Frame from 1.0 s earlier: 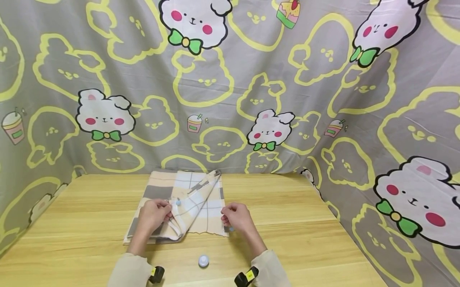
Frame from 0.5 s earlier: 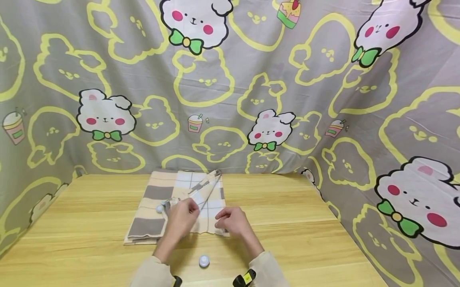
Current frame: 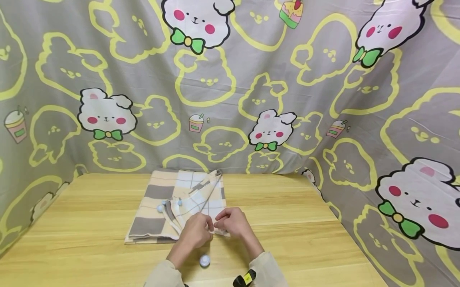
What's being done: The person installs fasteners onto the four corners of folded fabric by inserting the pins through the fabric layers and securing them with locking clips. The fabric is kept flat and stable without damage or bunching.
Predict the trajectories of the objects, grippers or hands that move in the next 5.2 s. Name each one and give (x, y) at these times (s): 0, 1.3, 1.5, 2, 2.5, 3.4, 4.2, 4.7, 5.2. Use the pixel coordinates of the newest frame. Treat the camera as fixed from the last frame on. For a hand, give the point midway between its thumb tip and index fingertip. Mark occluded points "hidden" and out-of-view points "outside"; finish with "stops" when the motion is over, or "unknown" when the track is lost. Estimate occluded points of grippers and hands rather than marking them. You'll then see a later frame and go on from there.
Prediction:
left hand: (211, 236) (204, 228) (202, 222) (200, 218) (209, 218) (212, 218) (208, 213) stops
right hand: (216, 226) (216, 222) (215, 221) (215, 221) (219, 213) (220, 211) (230, 223) (232, 233) (221, 225)

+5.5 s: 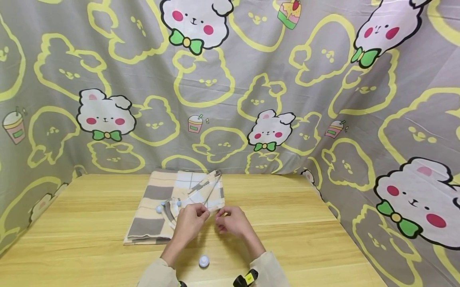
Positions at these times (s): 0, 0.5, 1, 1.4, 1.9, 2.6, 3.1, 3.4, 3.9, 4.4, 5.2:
left hand: (209, 215) (211, 218) (212, 221) (213, 222) (211, 219) (212, 220) (213, 221) (213, 222) (211, 218) (211, 218) (204, 255)

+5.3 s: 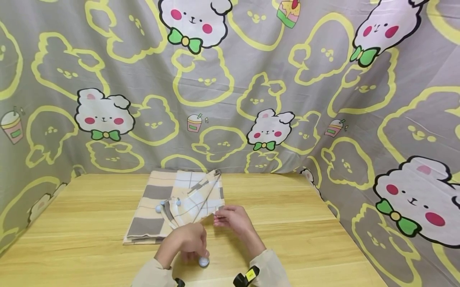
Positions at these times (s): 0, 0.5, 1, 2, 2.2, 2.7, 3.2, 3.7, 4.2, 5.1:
round light blue locking clip: (203, 261) (204, 261) (207, 218) (210, 208) stops
left hand: (204, 257) (203, 262) (211, 222) (209, 207) (209, 207) (211, 207) (212, 207) (212, 209) (210, 206) (212, 212)

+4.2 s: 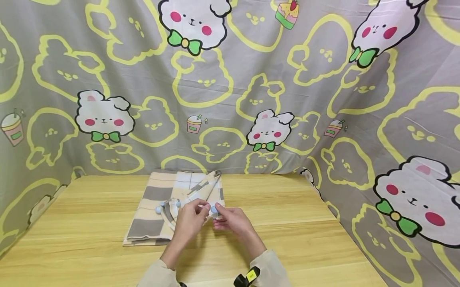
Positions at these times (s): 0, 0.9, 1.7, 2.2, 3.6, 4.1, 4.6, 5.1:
round light blue locking clip: (213, 210) (213, 210) (214, 213) (212, 215) (217, 229) stops
left hand: (210, 207) (212, 213) (213, 213) (215, 218) (216, 223) (188, 204) (166, 204) (169, 211)
right hand: (213, 212) (212, 211) (212, 213) (213, 215) (219, 228) stops

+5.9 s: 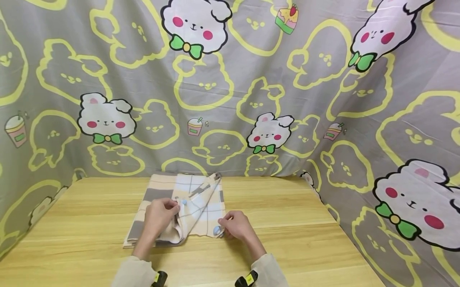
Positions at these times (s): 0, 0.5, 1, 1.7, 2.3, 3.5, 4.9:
left hand: (177, 209) (204, 215) (208, 220) (209, 214) (213, 215) (219, 221) (214, 221)
right hand: (220, 225) (215, 216) (216, 220) (223, 220) (218, 222) (220, 214) (228, 222)

